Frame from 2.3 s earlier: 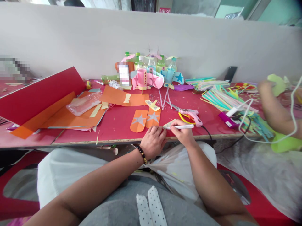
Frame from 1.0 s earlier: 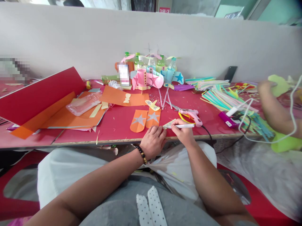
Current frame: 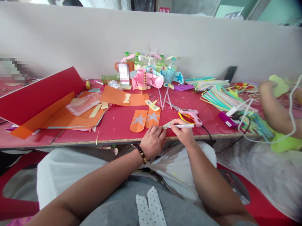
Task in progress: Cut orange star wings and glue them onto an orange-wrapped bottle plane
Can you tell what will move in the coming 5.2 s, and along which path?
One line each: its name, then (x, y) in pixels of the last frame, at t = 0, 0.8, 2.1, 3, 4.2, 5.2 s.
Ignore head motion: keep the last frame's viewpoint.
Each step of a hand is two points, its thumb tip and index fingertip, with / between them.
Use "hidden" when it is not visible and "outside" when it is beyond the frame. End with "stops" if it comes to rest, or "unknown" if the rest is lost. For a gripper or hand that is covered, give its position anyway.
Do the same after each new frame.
white marker pen: (183, 126) (184, 126) (182, 126) (183, 126) (181, 127) (195, 122)
right hand: (172, 125)/(172, 127) (173, 125)/(174, 128) (172, 126)/(172, 129) (172, 126)/(172, 128) (170, 127)/(171, 128) (188, 117)/(186, 116)

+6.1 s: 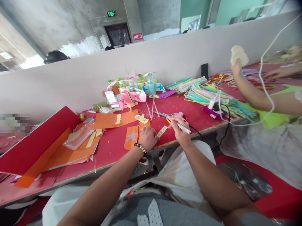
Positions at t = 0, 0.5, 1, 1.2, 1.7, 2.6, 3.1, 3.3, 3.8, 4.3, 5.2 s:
white marker pen: (179, 125) (179, 125) (174, 127) (173, 127) (172, 128) (171, 128) (173, 127) (173, 127) (172, 128) (172, 128) (177, 126)
left hand: (159, 138)/(156, 136) (157, 137)/(159, 132) (158, 140)/(159, 134) (159, 141)/(159, 136) (158, 143)/(160, 139) (159, 143)/(160, 139) (159, 143)/(162, 137) stops
right hand: (173, 121)/(171, 121) (172, 121)/(171, 121) (166, 126)/(167, 131) (165, 127)/(166, 132) (165, 128)/(166, 132) (163, 129)/(164, 133) (164, 127)/(166, 132) (164, 128)/(166, 132) (164, 129)/(165, 133) (165, 129)/(165, 132) (167, 126)/(167, 131)

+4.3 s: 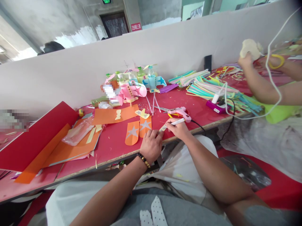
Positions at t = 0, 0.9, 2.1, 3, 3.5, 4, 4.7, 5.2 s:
white marker pen: (175, 123) (180, 121) (180, 120) (170, 125) (139, 112) (135, 115) (131, 118) (132, 126)
small yellow paper strip with drawn stars: (163, 128) (164, 127) (151, 134) (125, 133) (126, 133) (113, 133) (120, 135) (124, 135)
orange paper wing with star: (133, 132) (133, 132) (133, 132) (133, 132) (133, 132) (131, 129) (128, 123) (126, 121)
orange paper wing with star: (145, 126) (145, 126) (145, 126) (145, 126) (145, 126) (145, 126) (134, 123) (131, 119)
left hand: (161, 139)/(164, 132) (161, 139)/(164, 132) (144, 139)/(148, 139) (118, 134)/(120, 131) (122, 135)/(121, 134) (109, 136)/(109, 136) (121, 147)/(122, 135) (124, 146)/(125, 138)
right hand: (167, 124)/(167, 128) (169, 121)/(169, 126) (172, 117)/(172, 120) (160, 123)/(161, 124) (131, 116)/(131, 116) unknown

